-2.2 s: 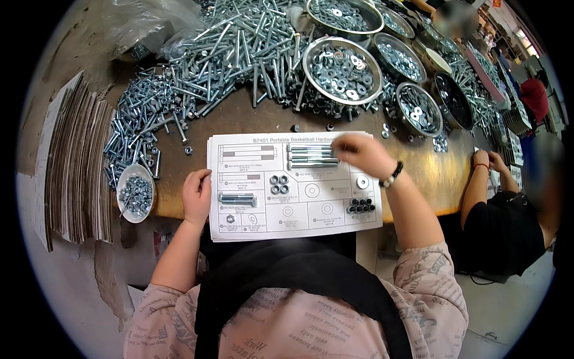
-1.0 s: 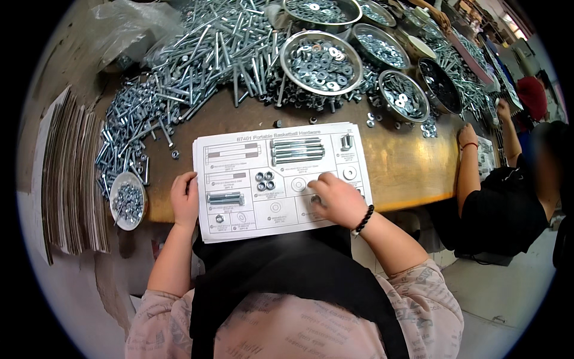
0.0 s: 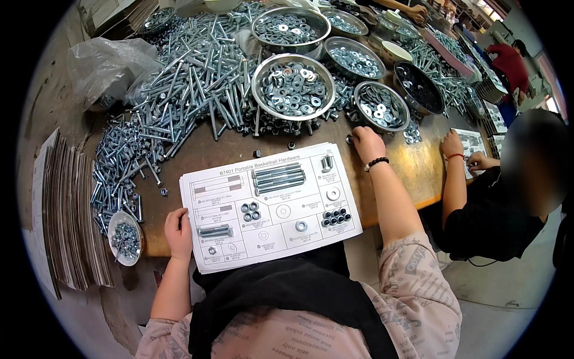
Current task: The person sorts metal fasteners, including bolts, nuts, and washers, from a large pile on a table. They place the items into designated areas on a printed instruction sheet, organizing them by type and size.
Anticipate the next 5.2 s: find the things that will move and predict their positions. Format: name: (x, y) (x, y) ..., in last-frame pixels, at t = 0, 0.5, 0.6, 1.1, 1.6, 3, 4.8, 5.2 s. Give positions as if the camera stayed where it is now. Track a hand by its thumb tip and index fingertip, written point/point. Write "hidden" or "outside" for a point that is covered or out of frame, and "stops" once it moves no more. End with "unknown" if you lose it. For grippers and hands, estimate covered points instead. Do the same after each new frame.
stack of small washers: (352, 137) (359, 134) (359, 134) (350, 138) (372, 140) (398, 139) (241, 243) (239, 243)
right hand: (354, 136)/(355, 132) (360, 135)/(361, 131) (359, 134)/(360, 131) (350, 137)/(352, 132) (372, 137)/(373, 136) (393, 142)/(393, 136) (249, 248)/(246, 238) (249, 246)/(246, 239)

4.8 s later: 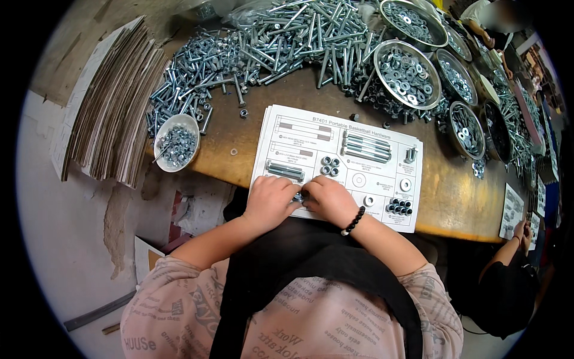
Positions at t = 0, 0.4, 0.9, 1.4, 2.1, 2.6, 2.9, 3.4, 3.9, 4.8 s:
printed hardware sheet: (337, 169) (337, 169) (337, 169) (337, 169) (337, 173) (345, 175) (383, 186) (427, 210) (441, 213) (463, 215)
printed hardware sheet: hidden hidden hidden hidden hidden hidden (395, 171) (395, 171) (395, 171) (348, 168)
stack of small washers: (300, 195) (299, 194) (297, 195) (450, 239) stops
left hand: (294, 204)/(300, 190) (293, 202)/(301, 184) (290, 201)/(299, 182) (267, 146)/(268, 126) (265, 120)/(268, 106) (271, 114)/(276, 101) (325, 129)/(331, 114) (393, 163)/(398, 155) (388, 180)/(399, 168) (295, 115)/(298, 88)
right hand: (307, 202)/(308, 191) (308, 200)/(309, 192) (305, 202)/(309, 193) (375, 196)/(378, 190) (409, 226)/(414, 213) (413, 230)/(417, 218) (441, 237)/(445, 231) (449, 246)/(448, 238) (463, 244)/(462, 234) (380, 155)/(377, 149)

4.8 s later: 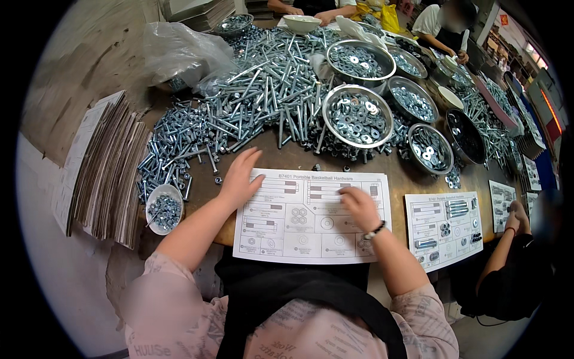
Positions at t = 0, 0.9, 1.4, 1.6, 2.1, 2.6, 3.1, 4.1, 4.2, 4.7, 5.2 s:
bunch of long bolts: hidden (295, 106) (295, 114) (276, 97) (291, 161) (331, 190) (325, 200) (333, 198) (333, 195) stops
left hand: (260, 177)/(259, 153) (299, 119)/(301, 116) (298, 110)/(300, 103) (288, 98)/(289, 95) (302, 166)/(308, 160) (315, 197)/(321, 183) (304, 210)/(310, 189) (321, 211)/(322, 188) (326, 207)/(324, 185) (320, 182)/(314, 167) (309, 166)/(305, 155)
right hand: (343, 198)/(340, 193) (310, 204)/(309, 202) (311, 203)/(310, 200) (311, 201)/(310, 199) (302, 181)/(298, 176) (370, 181)/(368, 181) (357, 197)/(357, 192) (364, 185)/(355, 175) (368, 177)/(355, 168) (373, 174)/(357, 164) (352, 172)/(354, 163)

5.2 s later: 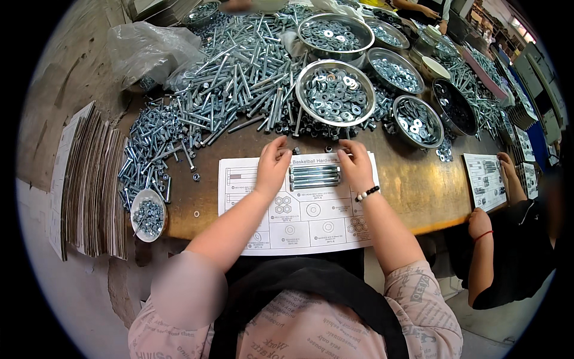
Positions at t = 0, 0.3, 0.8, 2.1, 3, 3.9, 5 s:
pair of black lock nuts: hidden (299, 141) (312, 134) (345, 218) (355, 228) stops
pair of black lock nuts: hidden (322, 145) (326, 139) (369, 224) stops
left hand: (289, 150)/(284, 139) (298, 151)/(300, 141) (312, 148)/(310, 139) (338, 219)/(344, 213) (310, 165)/(315, 153) (299, 148)/(300, 143) (306, 134)/(307, 129)
right hand: (336, 152)/(339, 142) (319, 148)/(329, 140) (326, 141)/(327, 139) (368, 231)/(368, 222) (367, 172)/(367, 164) (337, 144)/(337, 135) (335, 147)/(338, 142)

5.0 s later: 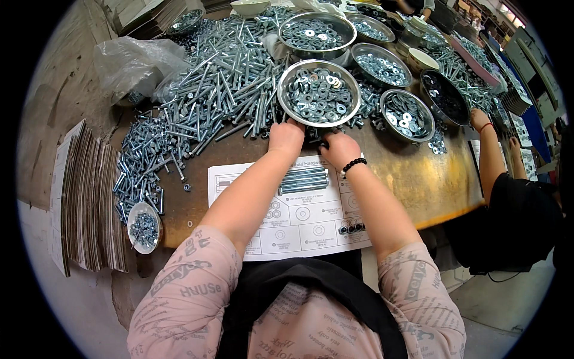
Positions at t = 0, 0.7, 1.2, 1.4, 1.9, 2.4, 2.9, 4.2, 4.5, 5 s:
pair of black lock nuts: hidden (307, 135) (286, 143) (286, 150) (310, 162) (346, 217) (347, 222) stops
pair of black lock nuts: (325, 144) (335, 140) (359, 151) (357, 159) (366, 204) (362, 215) (358, 220) stops
left hand: (294, 137)/(294, 131) (301, 145)/(304, 139) (281, 144)/(284, 137) (282, 156)/(286, 146) (306, 166)/(309, 157) (338, 216)/(350, 211) (333, 211)/(343, 207) (265, 182)/(269, 176) (264, 181)/(268, 174) (317, 182)/(319, 163)
right hand: (323, 148)/(327, 142) (333, 143)/(334, 135) (355, 154)/(353, 146) (352, 163)/(352, 155) (363, 208)/(360, 201) (367, 214)/(361, 209) (371, 202)/(365, 198) (361, 165)/(351, 158) (346, 170)/(346, 163) (347, 162)/(346, 159)

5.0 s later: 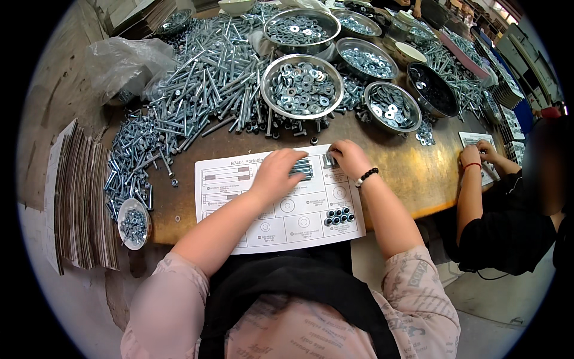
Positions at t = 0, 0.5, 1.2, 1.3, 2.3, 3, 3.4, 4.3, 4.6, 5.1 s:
bunch of long bolts: (292, 169) (279, 173) stops
silver hex nuts: hidden hidden hidden hidden hidden hidden (188, 183) (185, 184) (196, 178) (239, 177)
silver hex nuts: hidden hidden hidden hidden hidden hidden hidden (178, 167) (182, 186) (184, 184)
left hand: (302, 174)/(304, 155) (331, 173)/(333, 147) (328, 178)/(327, 150) (320, 177)/(318, 151) (163, 147)/(164, 136) (172, 168)/(170, 150) (184, 185)/(184, 176) (176, 179)/(177, 161) (180, 189)/(181, 169) (184, 190)/(181, 169)
right hand: (333, 154)/(332, 151) (338, 157)/(337, 154) (347, 157)/(347, 148) (350, 157)/(349, 149) (326, 180)/(323, 173) (289, 186)/(286, 178) (230, 196)/(228, 188) (195, 186)/(191, 182) (201, 182)/(192, 173) (240, 188)/(235, 174)

